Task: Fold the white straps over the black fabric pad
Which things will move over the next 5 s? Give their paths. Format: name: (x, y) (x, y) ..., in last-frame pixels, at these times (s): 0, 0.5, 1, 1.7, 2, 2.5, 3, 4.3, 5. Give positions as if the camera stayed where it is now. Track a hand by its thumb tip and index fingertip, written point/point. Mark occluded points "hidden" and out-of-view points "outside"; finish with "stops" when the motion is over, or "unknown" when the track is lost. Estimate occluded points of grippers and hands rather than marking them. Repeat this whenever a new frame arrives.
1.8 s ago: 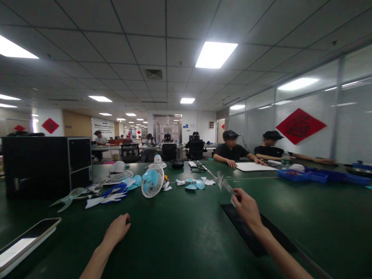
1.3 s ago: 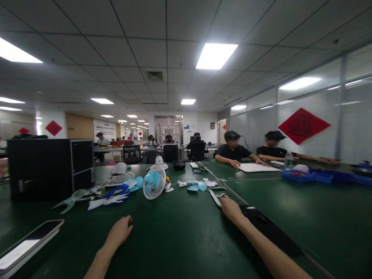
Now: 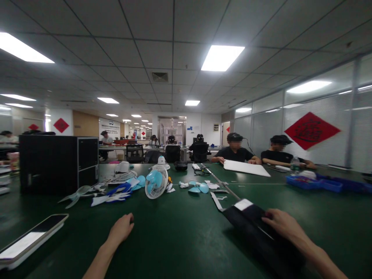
black rectangular pad: (259, 235) (181, 240) (176, 240) (171, 238) stops
white translucent strap piece: (218, 204) (218, 204) (218, 204) (218, 204) (218, 204) (218, 204) (219, 203) (171, 211) (171, 236)
left hand: (132, 224)/(133, 222) (139, 221)/(139, 220) (160, 231)/(157, 216) (154, 234)/(151, 218) (154, 233)/(151, 218) (153, 232)/(150, 218) (154, 233)/(151, 219) (148, 204)/(152, 212) (153, 237)/(150, 241)
right hand: (263, 218)/(265, 221) (183, 225)/(181, 221) (195, 231)/(196, 220) (187, 233)/(188, 220) (187, 235)/(188, 221) (188, 231)/(189, 218) (221, 210)/(223, 210) (193, 216)/(192, 220) (195, 236)/(194, 236)

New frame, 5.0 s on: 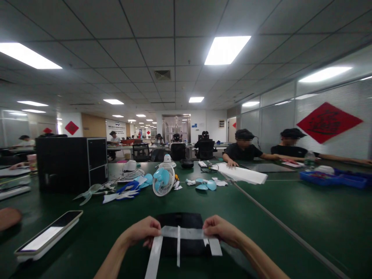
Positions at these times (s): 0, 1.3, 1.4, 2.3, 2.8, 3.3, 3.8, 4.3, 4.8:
left hand: (163, 233)/(160, 237) (161, 241)/(165, 236) (164, 239)/(176, 238) (166, 239)/(179, 238) (169, 238)/(179, 239) (168, 239)/(179, 239) (169, 239)/(179, 238) (172, 238)/(179, 240) (168, 239)/(173, 241)
right hand: (205, 233)/(204, 233) (204, 235)/(202, 234) (203, 236)/(202, 234) (181, 272)/(177, 266) (180, 260)/(178, 263) (180, 267)/(178, 267) (181, 265)/(175, 260) (187, 252)/(178, 243) (206, 250)/(196, 241)

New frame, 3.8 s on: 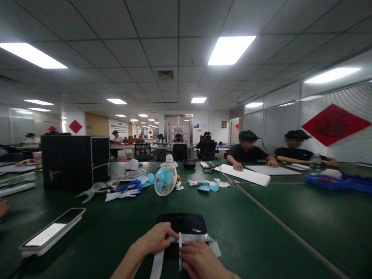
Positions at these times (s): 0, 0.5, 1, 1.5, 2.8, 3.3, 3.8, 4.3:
black rectangular pad: (183, 234) (183, 234) (183, 234) (183, 234) (180, 237) (184, 234) (252, 224) (278, 238)
white translucent strap piece: (183, 238) (182, 238) (183, 239) (183, 239) (182, 238) (184, 234) (245, 217) (265, 230)
left hand: (171, 240)/(181, 239) (174, 239)/(181, 241) (170, 239)/(175, 241) (164, 240)/(171, 240) (151, 215)/(151, 220) (140, 214)/(139, 218) (140, 220)/(140, 219) (140, 220)/(140, 220)
right hand: (183, 266)/(177, 261) (189, 254)/(180, 244) (209, 252)/(199, 243) (210, 251)/(202, 247) (182, 221)/(179, 218) (185, 215)/(183, 211) (254, 207)/(253, 209) (281, 223)/(281, 228)

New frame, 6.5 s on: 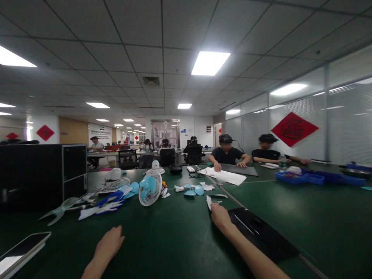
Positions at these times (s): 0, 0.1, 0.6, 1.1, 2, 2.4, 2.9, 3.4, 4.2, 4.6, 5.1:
black rectangular pad: (257, 232) (257, 232) (255, 232) (252, 233) (191, 243) (169, 252) stops
left hand: (121, 238)/(121, 235) (121, 238)/(121, 235) (120, 237)/(121, 235) (124, 229)/(123, 237) (135, 229)/(134, 232) (152, 241)/(150, 226) (154, 251)/(154, 228) (150, 253)/(150, 230) stops
right hand: (215, 211)/(211, 211) (213, 213)/(210, 213) (254, 217)/(256, 220) (260, 220)/(260, 225) (194, 224)/(191, 222) (174, 236)/(172, 233) (192, 223)/(192, 220) (189, 248)/(187, 228) (210, 216)/(212, 211) (213, 215)/(214, 216) (219, 211)/(217, 214)

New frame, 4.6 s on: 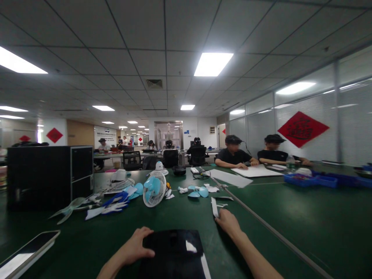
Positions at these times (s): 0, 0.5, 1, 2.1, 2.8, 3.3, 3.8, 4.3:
white translucent strap piece: (216, 208) (219, 205) (223, 190) (170, 218) (175, 258) stops
left hand: (154, 254)/(154, 231) (153, 254)/(153, 231) (153, 254)/(154, 231) (147, 215)/(151, 218) (154, 262)/(149, 266) (154, 263)/(149, 265) (151, 265)/(153, 260) (160, 262)/(172, 263)
right hand: (218, 218)/(219, 218) (224, 214)/(222, 216) (228, 199)/(226, 199) (194, 223)/(194, 226) (203, 253)/(205, 257) (203, 255)/(200, 257) (203, 255)/(201, 256) (203, 247)/(200, 248)

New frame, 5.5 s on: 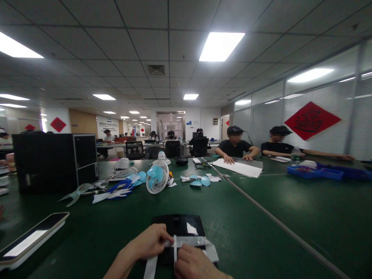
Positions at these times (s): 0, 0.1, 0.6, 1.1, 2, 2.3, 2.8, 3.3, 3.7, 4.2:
left hand: (166, 244)/(175, 247) (167, 244)/(176, 246) (165, 244)/(175, 248) (168, 243)/(175, 248) (169, 244)/(175, 246) (168, 245)/(174, 245) (160, 244)/(170, 245) (156, 246)/(165, 245) (145, 219)/(146, 221) (132, 218)/(132, 216)
right hand: (174, 270)/(176, 270) (172, 272)/(175, 271) (178, 267)/(175, 267) (176, 257)/(172, 251) outside/(171, 263) (175, 269)/(170, 250) (201, 260)/(191, 249) (203, 253)/(197, 250) (186, 226)/(181, 219) (178, 223)/(175, 219)

